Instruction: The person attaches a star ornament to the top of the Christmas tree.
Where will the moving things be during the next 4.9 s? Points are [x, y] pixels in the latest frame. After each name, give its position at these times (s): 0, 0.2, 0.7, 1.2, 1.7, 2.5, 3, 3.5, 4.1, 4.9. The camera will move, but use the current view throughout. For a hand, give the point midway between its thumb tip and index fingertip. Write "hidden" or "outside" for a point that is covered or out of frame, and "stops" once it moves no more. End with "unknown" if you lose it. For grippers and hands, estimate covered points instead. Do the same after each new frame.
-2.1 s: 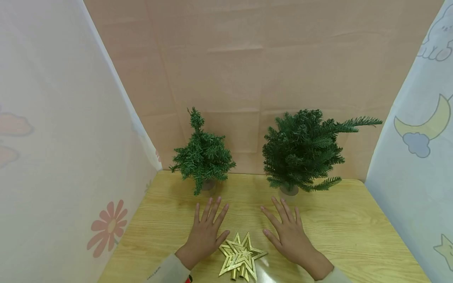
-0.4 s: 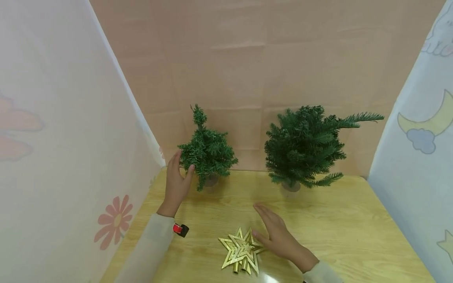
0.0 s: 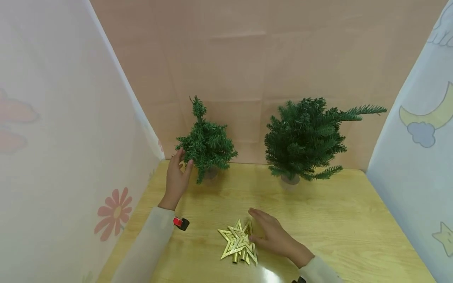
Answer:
gold star tree topper: [246, 240] [246, 240] [246, 239] [246, 240] [246, 240] [249, 239] [258, 250] stops
right hand: [253, 227] [252, 232] [253, 237] [254, 239] [253, 241] [257, 239] [237, 246] [232, 251] [230, 252] [225, 251]

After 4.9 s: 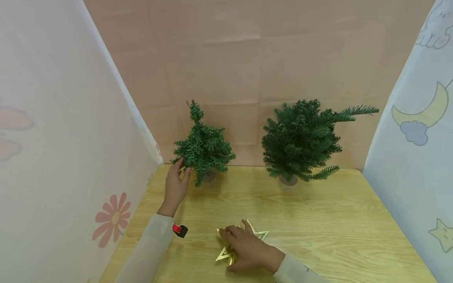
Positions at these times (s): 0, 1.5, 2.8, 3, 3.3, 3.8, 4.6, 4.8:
gold star tree topper: [234, 244] [233, 234] [241, 231] [242, 229] [242, 229] [242, 228] [239, 220] [238, 217]
right hand: [225, 253] [228, 241] [240, 226] [244, 226] [244, 225] [244, 221] [245, 215] [245, 211]

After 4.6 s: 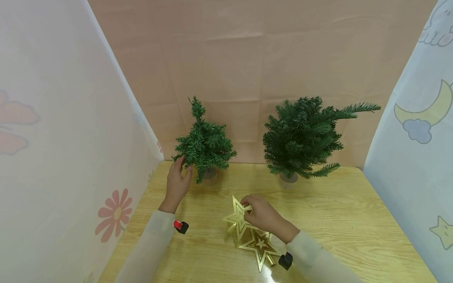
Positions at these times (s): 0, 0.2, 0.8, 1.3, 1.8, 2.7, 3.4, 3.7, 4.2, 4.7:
gold star tree topper: [239, 216] [239, 213] [238, 201] [234, 192] [234, 180] [236, 145] [236, 129] [235, 126] [231, 121] [230, 114]
left hand: [189, 161] [189, 161] [190, 161] [190, 162] [190, 161] [190, 156] [192, 151] stops
right hand: [246, 211] [246, 207] [245, 198] [243, 185] [245, 173] [246, 136] [243, 117] [243, 114] [240, 109] [239, 103]

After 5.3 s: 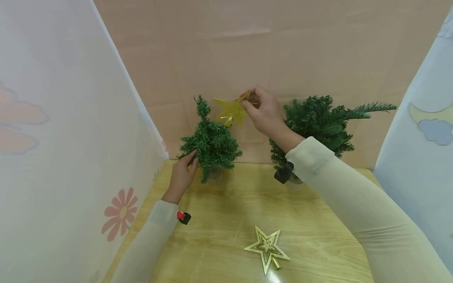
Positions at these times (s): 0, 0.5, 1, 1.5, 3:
gold star tree topper: [234, 109] [227, 103] [221, 91] [216, 86] [203, 83]
right hand: [244, 98] [238, 90] [231, 80] [227, 76] [212, 73]

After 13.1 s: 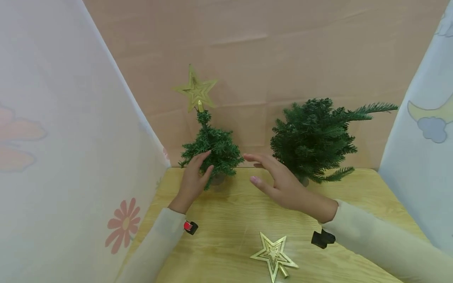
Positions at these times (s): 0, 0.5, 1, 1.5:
left hand: [215, 159] [235, 156] [253, 157] [261, 156]
right hand: [250, 167] [274, 198] [280, 220] [283, 230]

